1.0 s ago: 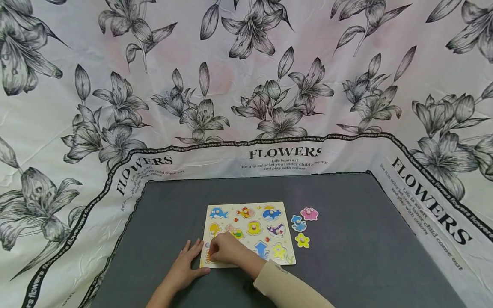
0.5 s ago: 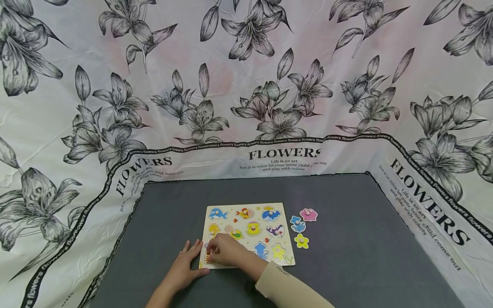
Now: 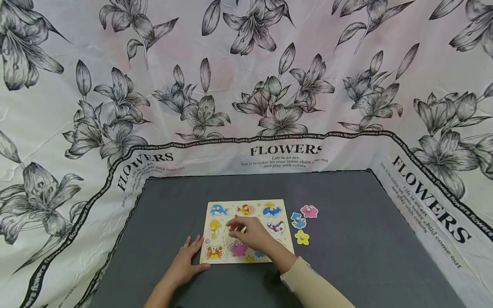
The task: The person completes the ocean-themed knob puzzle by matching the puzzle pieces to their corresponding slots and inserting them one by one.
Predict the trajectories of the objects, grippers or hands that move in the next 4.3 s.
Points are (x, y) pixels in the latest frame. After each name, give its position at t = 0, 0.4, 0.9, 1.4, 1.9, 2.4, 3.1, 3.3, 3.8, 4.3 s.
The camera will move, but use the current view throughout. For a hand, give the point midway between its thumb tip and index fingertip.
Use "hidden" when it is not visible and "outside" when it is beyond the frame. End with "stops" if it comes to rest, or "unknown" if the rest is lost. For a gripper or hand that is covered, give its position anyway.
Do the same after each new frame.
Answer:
pink octopus puzzle piece: (310, 211) (310, 211) (309, 211) (308, 211) (307, 212) (305, 210) (288, 212) (280, 215) (262, 221) (248, 231)
right hand: (232, 229) (265, 216) (297, 204) (313, 207) (311, 208) (309, 206) (291, 209) (282, 211) (265, 217) (251, 228)

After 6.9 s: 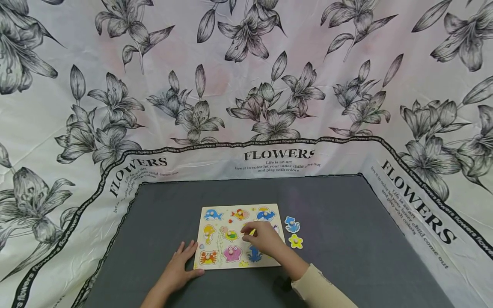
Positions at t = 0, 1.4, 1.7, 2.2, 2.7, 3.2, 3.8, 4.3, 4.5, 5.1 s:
blue squid puzzle piece: (292, 224) (290, 225) (290, 225) (290, 224) (282, 221) (268, 233) (259, 244) (253, 253) stops
right hand: (246, 234) (291, 219) (292, 220) (292, 221) (284, 218) (270, 228) (260, 237) (255, 247) stops

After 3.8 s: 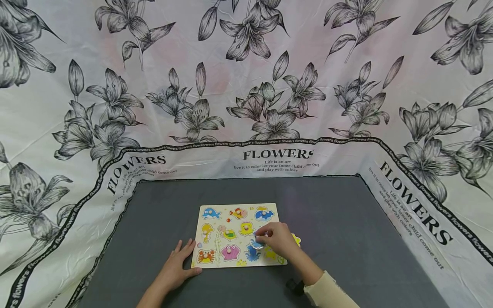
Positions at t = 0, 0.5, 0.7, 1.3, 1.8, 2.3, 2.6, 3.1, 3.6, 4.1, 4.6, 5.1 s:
blue squid puzzle piece: (257, 243) (252, 252) stops
yellow starfish puzzle piece: (296, 240) (296, 240) (296, 240) (296, 240) (296, 240) (296, 240) (296, 240) (294, 241) (292, 241) (280, 247) (271, 252) (271, 252)
right hand: (259, 236) (253, 246) (253, 248) (254, 250) (265, 235) (281, 229) (291, 231) (296, 237) (294, 239) (283, 244) (274, 250) (272, 249)

